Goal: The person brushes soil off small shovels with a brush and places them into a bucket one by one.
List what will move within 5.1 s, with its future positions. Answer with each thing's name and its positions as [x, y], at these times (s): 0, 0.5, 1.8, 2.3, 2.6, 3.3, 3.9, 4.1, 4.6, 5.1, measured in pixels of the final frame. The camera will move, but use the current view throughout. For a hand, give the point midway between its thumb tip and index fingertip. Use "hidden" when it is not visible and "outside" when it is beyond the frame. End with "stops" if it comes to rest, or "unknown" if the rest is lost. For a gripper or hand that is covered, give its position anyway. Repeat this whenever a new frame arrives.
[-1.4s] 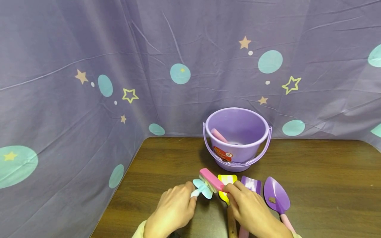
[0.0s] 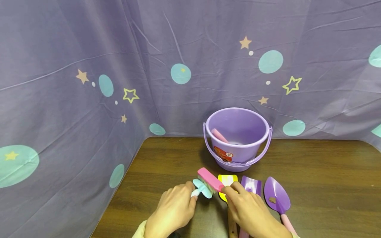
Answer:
light blue shovel with white handle: [201, 189] [202, 189] [201, 188] [202, 186] [201, 184] [197, 176] [196, 168] [197, 165] [196, 159] [198, 158]
pink brush: [214, 182] [217, 181] [219, 181] [229, 179] [234, 180] [246, 181] [255, 181] [257, 181] [262, 180] [264, 180]
left hand: [189, 198] [190, 198] [188, 198] [188, 197] [188, 195] [184, 185] [184, 179] [184, 177] [183, 173] [185, 172]
right hand: [220, 196] [223, 194] [226, 192] [238, 189] [243, 189] [255, 190] [261, 188] [263, 188] [269, 187] [270, 187]

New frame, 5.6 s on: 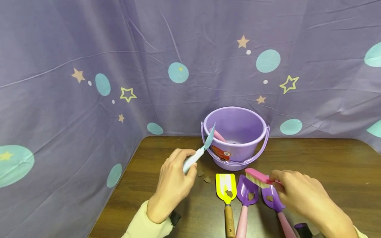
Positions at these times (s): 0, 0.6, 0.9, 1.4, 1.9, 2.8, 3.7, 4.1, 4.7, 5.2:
light blue shovel with white handle: [204, 147] [216, 132] [217, 128] [225, 128] [235, 135] [237, 142] [220, 139] stops
left hand: [191, 159] [202, 140] [204, 134] [212, 131] [223, 132] [230, 138] [226, 133] [231, 131] [227, 148] [225, 171]

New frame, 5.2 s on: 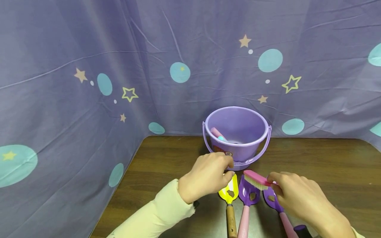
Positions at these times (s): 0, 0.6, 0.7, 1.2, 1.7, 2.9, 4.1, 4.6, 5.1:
pink brush: [260, 180] [260, 180] [259, 181] [259, 181] [259, 181] [257, 182] [240, 181] [226, 183] [225, 187]
yellow shovel with wooden handle: [229, 200] [229, 200] [229, 200] [229, 200] [229, 194] [224, 194] [221, 189] [217, 190] [215, 189]
left hand: [227, 171] [228, 199] [228, 202] [232, 212] [230, 214] [220, 212] [212, 204] [203, 197] [202, 196]
right hand: [266, 187] [266, 189] [266, 188] [267, 189] [265, 188] [263, 189] [251, 189] [237, 192] [235, 196]

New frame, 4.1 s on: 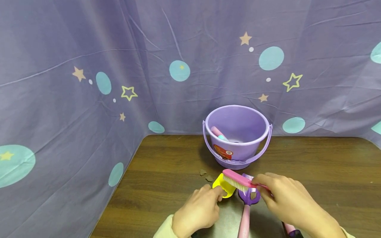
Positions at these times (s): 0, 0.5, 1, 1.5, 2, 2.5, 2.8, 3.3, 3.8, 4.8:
pink brush: [241, 180] [227, 182] [225, 186] [229, 182] [228, 172] [222, 186] [225, 182] [230, 181] [225, 176] [230, 179]
yellow shovel with wooden handle: [222, 190] [218, 190] [215, 190] stops
left hand: [212, 204] [204, 197] stops
right hand: [251, 189] [238, 191] [235, 195] [237, 192] [238, 183] [232, 195] [235, 193] [237, 190] [234, 187] [237, 190]

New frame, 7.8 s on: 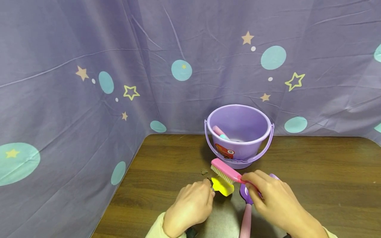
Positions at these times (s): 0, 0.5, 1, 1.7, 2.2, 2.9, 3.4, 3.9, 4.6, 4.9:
pink brush: [229, 172] [224, 178] [232, 178] [233, 174] [224, 179] [232, 178] [238, 178] [223, 178] [233, 177] [237, 177]
right hand: [241, 184] [235, 189] [238, 190] [240, 184] [234, 191] [238, 189] [243, 188] [234, 190] [239, 191] [243, 188]

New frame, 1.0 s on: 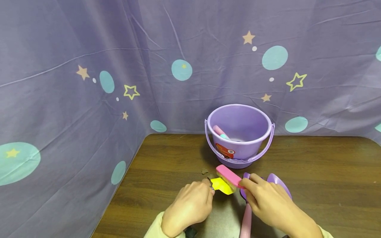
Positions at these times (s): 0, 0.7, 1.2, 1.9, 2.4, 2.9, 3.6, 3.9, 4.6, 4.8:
pink brush: [232, 178] [233, 174] [225, 179] [233, 178] [238, 178] [224, 178] [233, 177] [238, 178] [244, 182] [249, 180]
right hand: [238, 190] [241, 184] [234, 191] [239, 189] [243, 188] [235, 190] [240, 191] [243, 188] [251, 191] [256, 190]

